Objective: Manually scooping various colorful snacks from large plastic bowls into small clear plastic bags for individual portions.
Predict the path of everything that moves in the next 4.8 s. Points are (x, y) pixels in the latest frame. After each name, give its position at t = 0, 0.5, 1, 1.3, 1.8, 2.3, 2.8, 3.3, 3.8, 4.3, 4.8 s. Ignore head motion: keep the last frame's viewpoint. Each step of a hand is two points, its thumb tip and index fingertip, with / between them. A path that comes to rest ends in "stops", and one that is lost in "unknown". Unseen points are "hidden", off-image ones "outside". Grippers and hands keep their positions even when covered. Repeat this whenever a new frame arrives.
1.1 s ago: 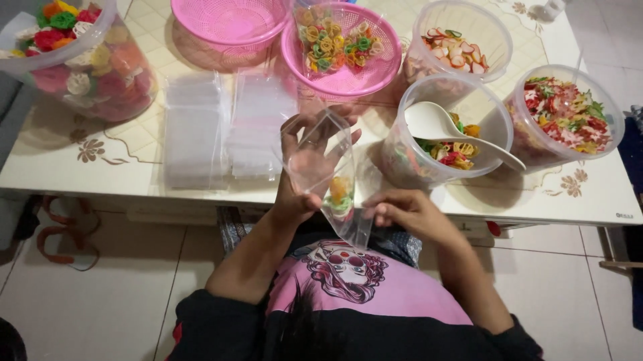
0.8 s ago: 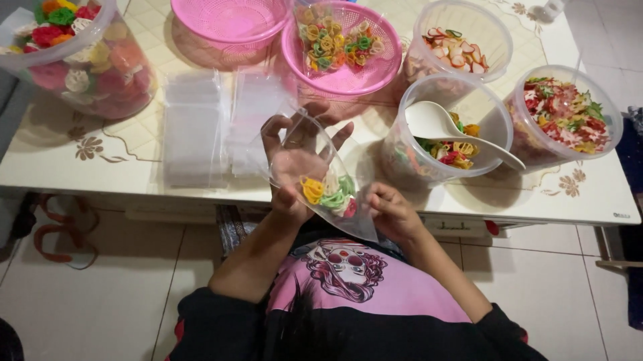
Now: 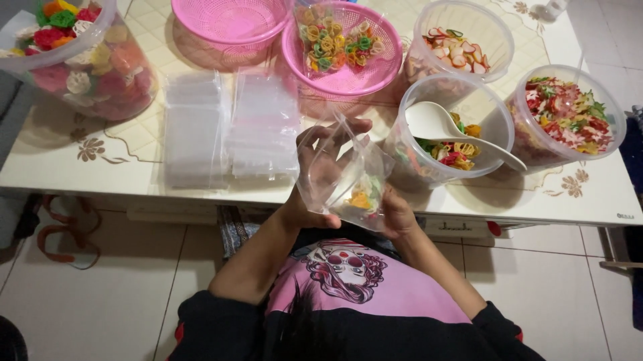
small clear plastic snack bag: (348, 178) (334, 159) (342, 155) (347, 157) (347, 158) (361, 170) (360, 176) stops
white plastic ladle spoon: (452, 131) (448, 130) (458, 143) (442, 136) (452, 146) (473, 122) (479, 105) (471, 125) (452, 122) (452, 120) (451, 111)
left hand: (336, 245)/(324, 130) (336, 185)/(311, 124) (353, 183)/(325, 120) (356, 186)/(332, 123) (354, 188)/(332, 125) (377, 187)/(355, 138) (382, 188)/(360, 143) stops
right hand: (379, 186)/(361, 181) (452, 157)/(467, 139) (499, 154)/(502, 151) (479, 146)/(467, 150) (492, 149)/(489, 144) (535, 137)/(534, 128) (534, 123)/(537, 125) (513, 132)/(507, 135) (491, 134)/(500, 131) (491, 134)/(498, 129) (507, 133)/(516, 136)

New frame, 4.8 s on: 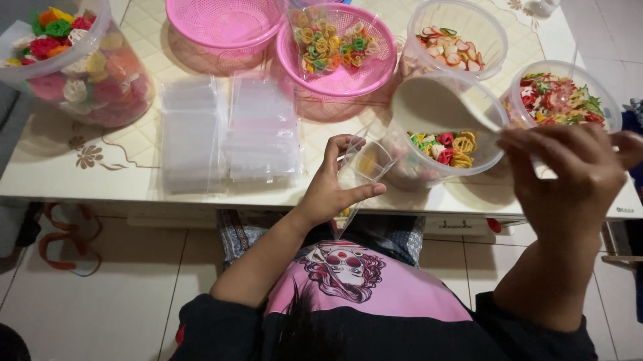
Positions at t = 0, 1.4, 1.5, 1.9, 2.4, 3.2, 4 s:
white plastic ladle spoon: (446, 109) (455, 115) (457, 114) (476, 124) (475, 137) (434, 125) (444, 133)
right hand: (503, 130)/(512, 133) (502, 135)/(507, 133) (507, 138)/(511, 136) (527, 137)/(523, 134) (515, 144)/(515, 144) (488, 145)/(498, 144) (478, 141)/(490, 137)

